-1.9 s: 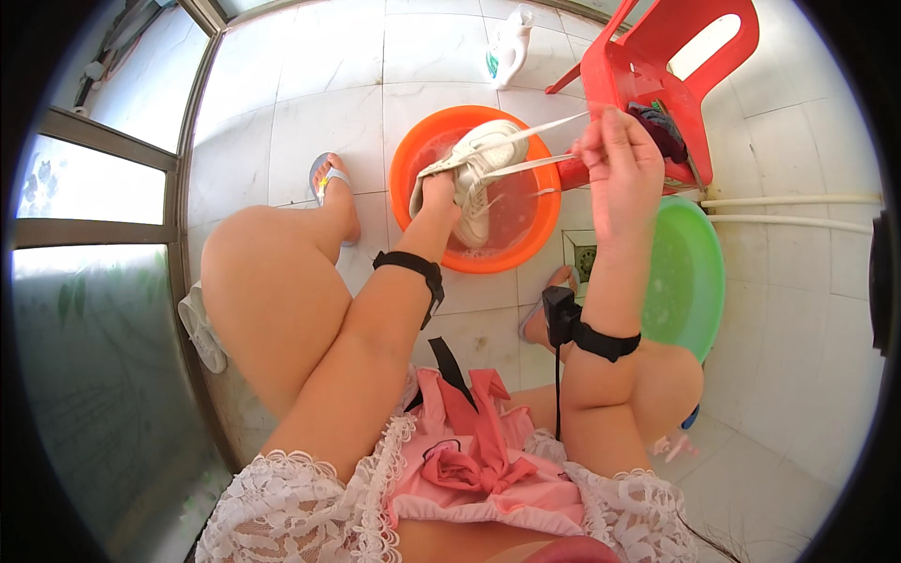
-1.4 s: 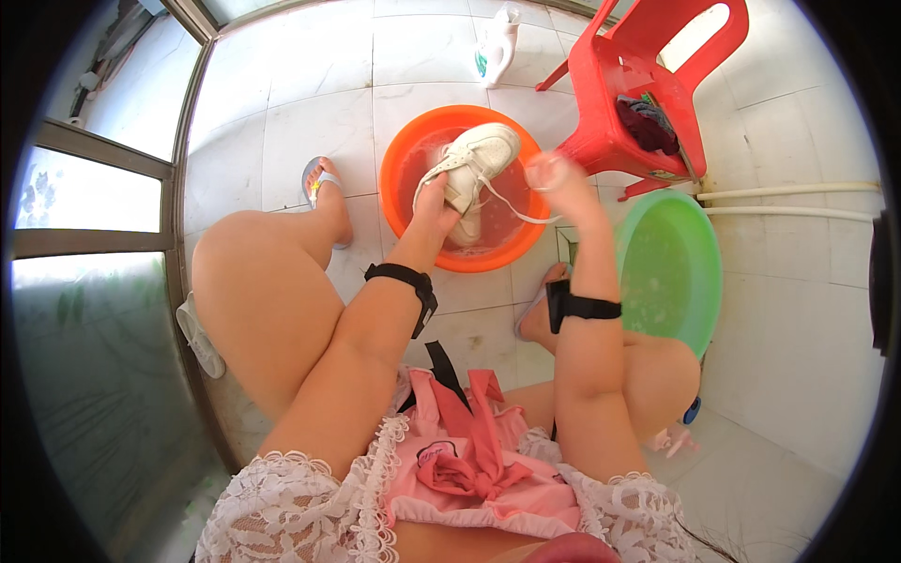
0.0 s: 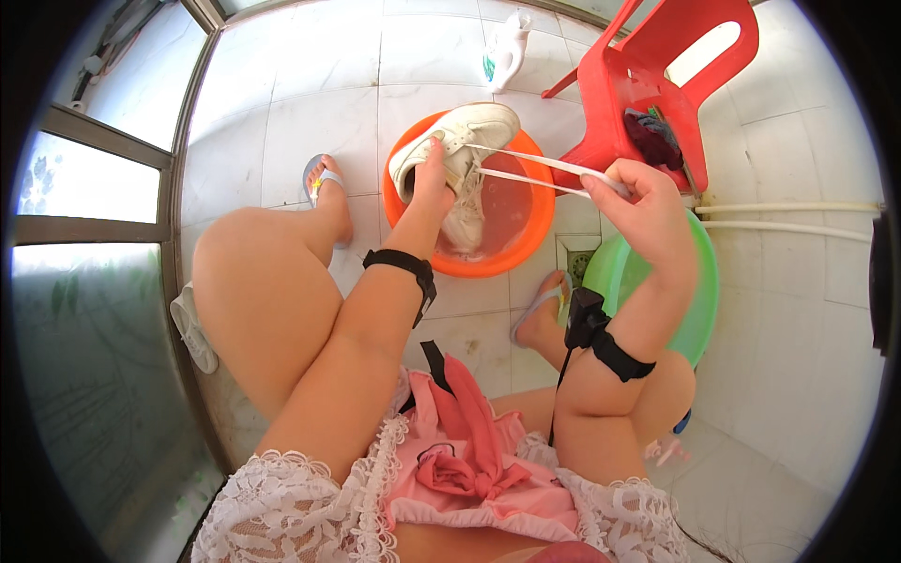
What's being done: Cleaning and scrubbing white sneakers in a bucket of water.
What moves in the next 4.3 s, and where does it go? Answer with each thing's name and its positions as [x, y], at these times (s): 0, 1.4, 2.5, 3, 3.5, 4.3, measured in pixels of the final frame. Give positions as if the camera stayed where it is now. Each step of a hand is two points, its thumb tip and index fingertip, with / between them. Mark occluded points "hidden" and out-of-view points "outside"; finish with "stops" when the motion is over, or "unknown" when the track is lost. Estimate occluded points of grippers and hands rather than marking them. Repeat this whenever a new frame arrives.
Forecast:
white sneaker: [453, 141] [502, 157] [493, 153] [491, 154] [493, 155] [506, 156]
white shoelace: [542, 165] [514, 158] [511, 154] [534, 148] [538, 156] [519, 183]
left hand: [436, 138]/[454, 139] [485, 147]/[496, 148] [459, 154]/[477, 154] [458, 152]/[475, 150] [465, 150]/[480, 148] [488, 149]/[498, 146]
right hand: [593, 177]/[611, 194] [523, 158]/[528, 169] [527, 156]/[514, 162] [583, 130]/[566, 126] [572, 142]/[545, 172] [536, 144]/[533, 154]

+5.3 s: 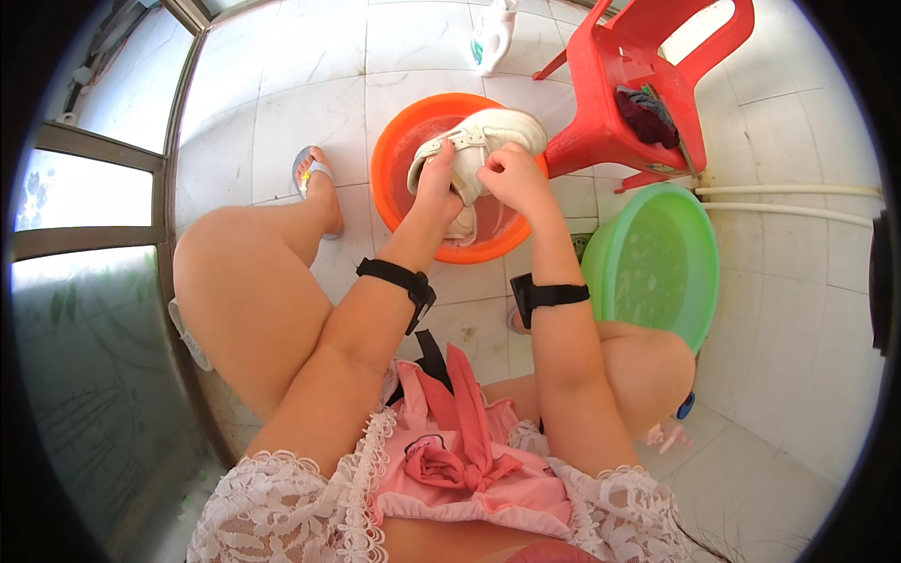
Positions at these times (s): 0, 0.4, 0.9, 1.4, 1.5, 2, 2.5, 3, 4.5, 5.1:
white sneaker: [479, 144] [475, 150] [473, 144] [465, 141] [465, 140] [462, 140] [462, 142] [469, 139] [477, 136] [459, 152]
white shoelace: [496, 144] [496, 164] [487, 153] [495, 149] [498, 156] [495, 144] [484, 145] [481, 182] [486, 155] [598, 129]
left hand: [446, 139]/[468, 138] [446, 139]/[462, 138] [437, 138]/[452, 135] [430, 135]/[442, 133] [428, 134]/[439, 132] [427, 135]/[439, 133] [428, 138]/[444, 134] [435, 133]/[453, 132] [444, 135]/[470, 133] [436, 142]/[452, 145]
right hand: [482, 168]/[492, 170] [495, 170]/[505, 189] [504, 177]/[522, 185] [514, 161]/[529, 177] [528, 174]/[544, 191] [548, 143]/[560, 152] [537, 151]/[524, 117] [564, 209]/[539, 170] [493, 153]/[501, 143] [736, 131]/[725, 175]

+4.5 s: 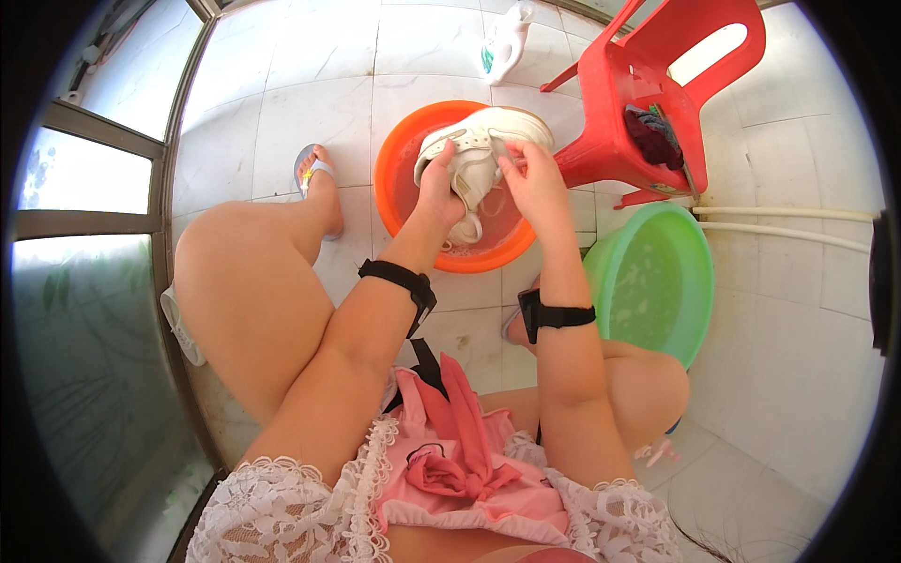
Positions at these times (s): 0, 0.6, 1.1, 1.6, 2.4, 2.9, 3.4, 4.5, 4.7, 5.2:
white sneaker: [481, 144] [461, 159] [496, 145] [470, 162] [470, 155] [463, 168] [498, 112] [471, 144] stops
white sneaker: [463, 228] [463, 228] [463, 228] [463, 228] [463, 228] [463, 228] [463, 228] [463, 228] [458, 195] [511, 222]
white shoelace: [490, 163] [608, 145] [521, 153] [689, 164] [552, 153] [645, 185] [506, 170] [506, 198] stops
left hand: [449, 141]/[475, 140] [440, 148]/[455, 151] [468, 137]/[490, 141] [445, 147]/[458, 153] [438, 141]/[454, 144] [439, 156]/[454, 159] [426, 110]/[438, 101] [435, 183]/[436, 173] [431, 176]/[431, 166] [443, 183]/[451, 191]
right hand: [497, 161]/[506, 153] [742, 155]/[730, 196] [506, 153]/[512, 156] [777, 167]/[754, 145] [602, 136]/[590, 137] [672, 132]/[653, 133] [522, 189]/[532, 187] [456, 211]/[441, 213] [449, 206]/[451, 212] [519, 202]/[525, 190]

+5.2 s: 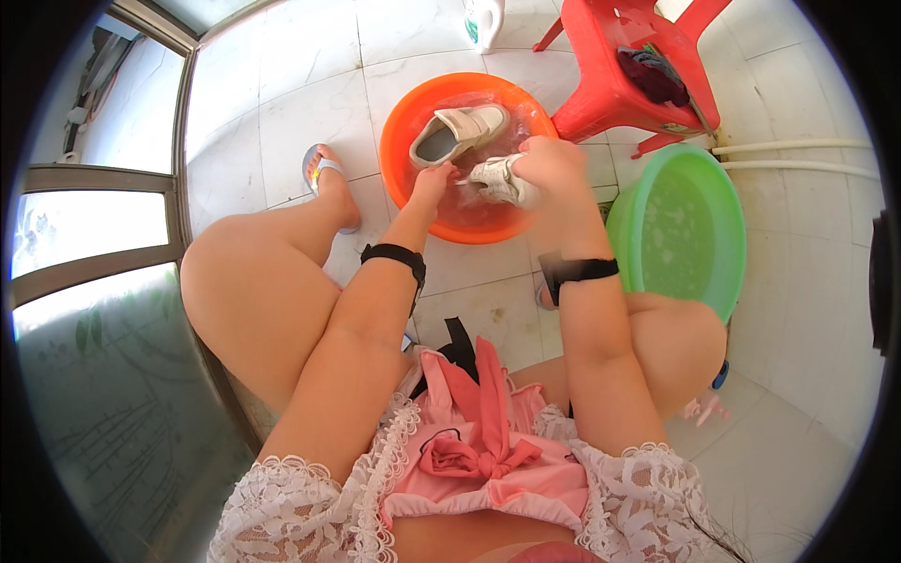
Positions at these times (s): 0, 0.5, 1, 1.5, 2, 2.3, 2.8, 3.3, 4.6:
white sneaker: [507, 180] [522, 157] [503, 128] [490, 145] [480, 152] [488, 156] [493, 162] [478, 155] [477, 150]
white shoelace: [493, 179] [493, 179] [486, 138] [493, 140] [490, 153] [496, 143] [505, 126] [494, 119] [502, 117]
left hand: [450, 158]/[461, 165] [466, 114]/[482, 129] [444, 114]/[496, 123] [473, 124]/[494, 138] [468, 136]/[482, 159] [469, 124]/[483, 144] [466, 131]/[487, 148] [455, 137]/[472, 149] [445, 146]/[462, 146]
right hand: [525, 164]/[530, 151] [547, 149]/[537, 132] [476, 142]/[489, 141] [496, 141]/[501, 138] [484, 147]/[487, 165] [524, 111]/[502, 119] [522, 117]/[497, 125] [514, 101]/[487, 112] [501, 111]/[487, 101]

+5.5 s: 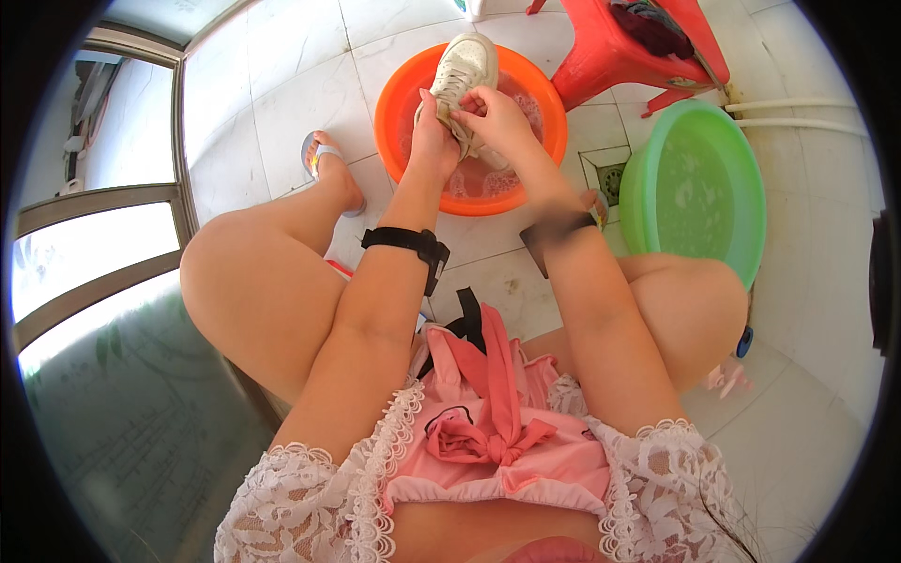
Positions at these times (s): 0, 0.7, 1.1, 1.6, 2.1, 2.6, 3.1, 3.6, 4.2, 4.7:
white sneaker: [462, 82] [468, 90] [448, 89] [432, 95] [464, 72] [475, 72] [434, 92] [429, 76] [446, 84] [468, 87]
white shoelace: [456, 96] [469, 97] [460, 98] [472, 84] [460, 87] [471, 82] [454, 103] [453, 95] [456, 93] [461, 100]
left hand: [421, 90]/[465, 86] [451, 93]/[480, 107] [423, 82]/[451, 82] [399, 96]/[431, 91] [426, 77]/[472, 73] [463, 82]/[490, 84] [419, 86]/[448, 85] [410, 73]/[438, 73] [411, 82]/[453, 78] [429, 84]/[467, 90]
right hand: [453, 113]/[463, 104] [463, 115]/[460, 119] [487, 96]/[512, 108] [529, 67]/[564, 76] [475, 96]/[476, 88] [476, 85]/[476, 102] [470, 118]/[496, 132] [493, 108]/[502, 128] [466, 116]/[471, 101] [468, 114]/[472, 117]

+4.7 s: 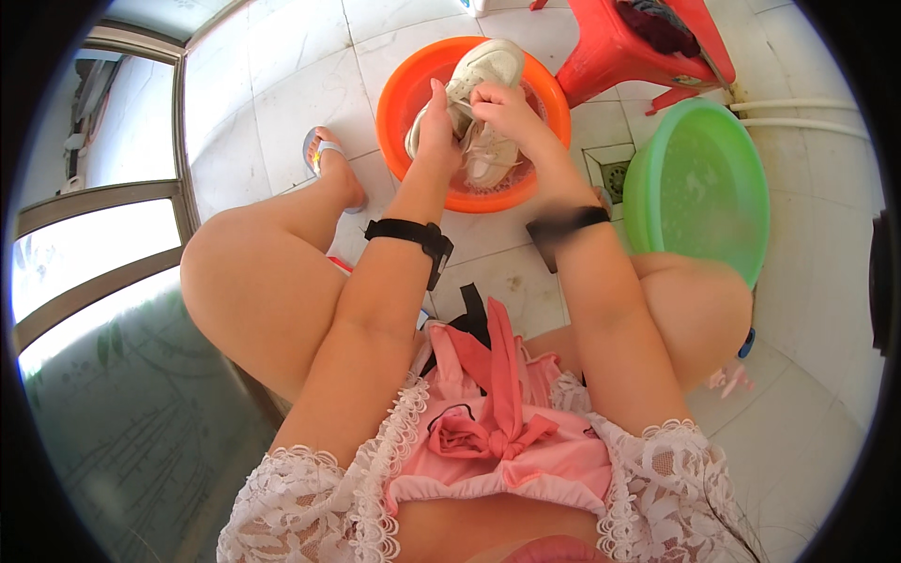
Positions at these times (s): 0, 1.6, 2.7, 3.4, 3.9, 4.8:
white sneaker: [470, 84] [459, 93] [441, 111] [459, 119] [458, 106] [462, 106]
white shoelace: [463, 97] [474, 94] [459, 98] [504, 82] [475, 98] [466, 117]
left hand: [431, 81]/[469, 87] [435, 80]/[469, 90] [430, 94]/[459, 105] [463, 96]/[477, 115] [436, 93]/[466, 104] [462, 134]/[468, 114]
right hand: [470, 111]/[474, 115] [502, 87]/[506, 79] [479, 104]/[480, 89] [521, 65]/[529, 69] [486, 100]/[490, 95] [466, 118]/[475, 118]

